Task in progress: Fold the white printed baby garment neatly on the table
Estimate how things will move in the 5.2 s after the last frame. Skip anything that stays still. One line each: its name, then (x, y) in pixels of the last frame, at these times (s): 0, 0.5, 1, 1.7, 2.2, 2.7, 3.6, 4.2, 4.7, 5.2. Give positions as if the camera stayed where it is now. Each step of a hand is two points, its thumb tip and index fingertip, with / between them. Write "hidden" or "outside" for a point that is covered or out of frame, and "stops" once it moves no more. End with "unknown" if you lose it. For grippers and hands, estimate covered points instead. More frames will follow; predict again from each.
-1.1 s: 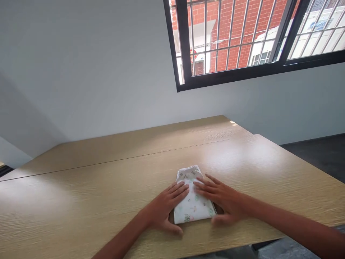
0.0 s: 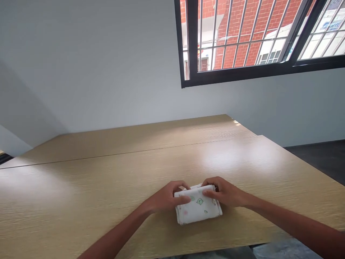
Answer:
white printed baby pants: (198, 205) (196, 196) (196, 183) (199, 183) (194, 193) (203, 193) (197, 184) (197, 183) (195, 176) (193, 175)
left hand: (189, 198)/(191, 192) (189, 184)/(188, 188) (197, 196)/(200, 193) (199, 215)/(202, 175) (199, 215)/(205, 182) (194, 206)/(208, 188) (193, 197)/(197, 187) (193, 194)/(197, 194) (191, 194)/(197, 176) (194, 196)/(197, 177)
right hand: (203, 192)/(203, 193) (200, 182)/(204, 182) (202, 177)/(203, 176) (203, 188)/(197, 176) (200, 200)/(196, 196) (207, 182)/(202, 184) (207, 188)/(202, 188) (208, 189)/(206, 192) (202, 182)/(202, 184) (198, 182)/(198, 186)

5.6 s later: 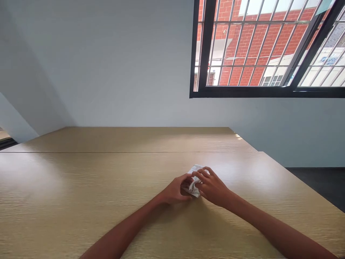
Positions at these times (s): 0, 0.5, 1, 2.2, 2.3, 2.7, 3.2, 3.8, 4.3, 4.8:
white printed baby pants: (194, 181) (193, 181) (193, 180) (184, 178) (185, 178) (162, 117) (183, 192) (186, 186) (203, 199) (193, 196)
left hand: (193, 199)/(197, 179) (190, 194)/(193, 178) (188, 191)/(192, 177) (175, 181)/(168, 181) (174, 179)/(168, 181) (155, 105)/(148, 111) (167, 225)/(169, 229) (186, 210)/(185, 191) (197, 183)/(198, 172) (174, 211)/(174, 172)

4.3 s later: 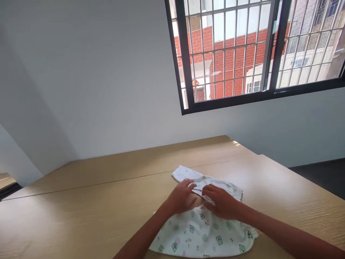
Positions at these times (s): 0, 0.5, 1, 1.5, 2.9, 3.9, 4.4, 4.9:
white printed baby pants: (208, 219) (197, 218) (201, 221) (213, 232) (193, 199) (190, 194) (207, 225) (199, 222)
left hand: (199, 202)/(199, 190) (179, 239)/(175, 193) outside/(175, 252) (160, 214)/(161, 221) (193, 201)/(190, 186) (178, 221)/(178, 195) unknown
right hand: (205, 205)/(201, 197) (220, 208)/(212, 196) outside/(238, 227) outside/(262, 252) (192, 197)/(190, 183) (214, 188)/(211, 182) (207, 195)/(200, 184) (206, 231)/(195, 221)

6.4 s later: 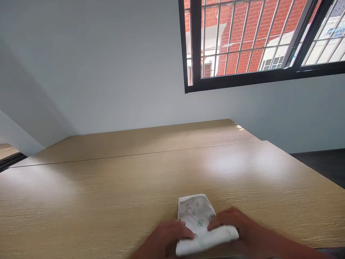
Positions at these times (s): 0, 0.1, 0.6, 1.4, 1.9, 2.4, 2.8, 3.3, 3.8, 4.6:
white printed baby pants: (201, 227) (198, 220) (196, 212) (191, 170) (195, 173) (199, 176) (200, 189) (196, 180) (192, 180) (194, 183)
left hand: (189, 250)/(194, 239) (183, 225)/(187, 221) (178, 202)/(180, 197) (205, 186)/(203, 164) (196, 190)/(186, 166) (193, 175)/(189, 164) (190, 192)/(190, 183) (191, 190)/(192, 174) (186, 181)/(189, 183) (186, 187)/(188, 186)
right hand: (221, 244)/(211, 234) (212, 219)/(208, 217) (204, 197)/(202, 193) (188, 176)/(186, 161) (198, 177)/(199, 159) (203, 173)/(200, 166) (207, 185)/(203, 181) (208, 195)/(202, 178) (199, 185)/(194, 185) (194, 190)/(194, 190)

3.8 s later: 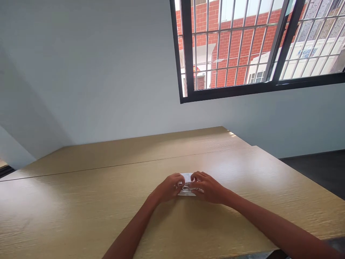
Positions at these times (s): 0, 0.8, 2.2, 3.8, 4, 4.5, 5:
white printed baby pants: (187, 185) (190, 188) (204, 179) (195, 196) (200, 187) (199, 189) (201, 186)
left hand: (182, 186)/(185, 188) (182, 192)/(183, 191) (206, 189)/(204, 175) (156, 172)/(156, 177) (168, 163)/(168, 161) (168, 178)/(171, 176) (177, 182)/(178, 177)
right hand: (194, 189)/(189, 189) (190, 195)/(190, 194) (208, 160)/(205, 156) (244, 200)/(242, 200) (230, 179)/(228, 181) (228, 180)/(226, 179) (220, 170)/(216, 170)

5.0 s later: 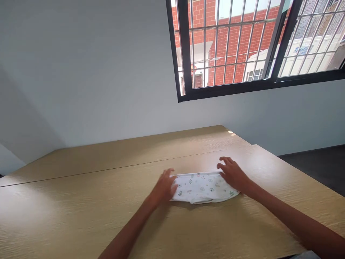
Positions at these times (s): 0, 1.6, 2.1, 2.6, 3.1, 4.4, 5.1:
white printed baby pants: (202, 188) (188, 225) (194, 220) (195, 222) (194, 222) (192, 221) (189, 199)
left hand: (176, 185)/(178, 179) (181, 203)/(190, 188) (176, 187)/(182, 184) (182, 193)/(182, 189) (180, 190)/(180, 189) (181, 187)/(178, 189) (194, 208)/(197, 188)
right hand: (221, 171)/(217, 171) (223, 256)/(202, 237) (185, 189)/(183, 187) (188, 191)/(185, 186) (187, 186)/(189, 185) (188, 186)/(191, 185) (193, 175)/(190, 175)

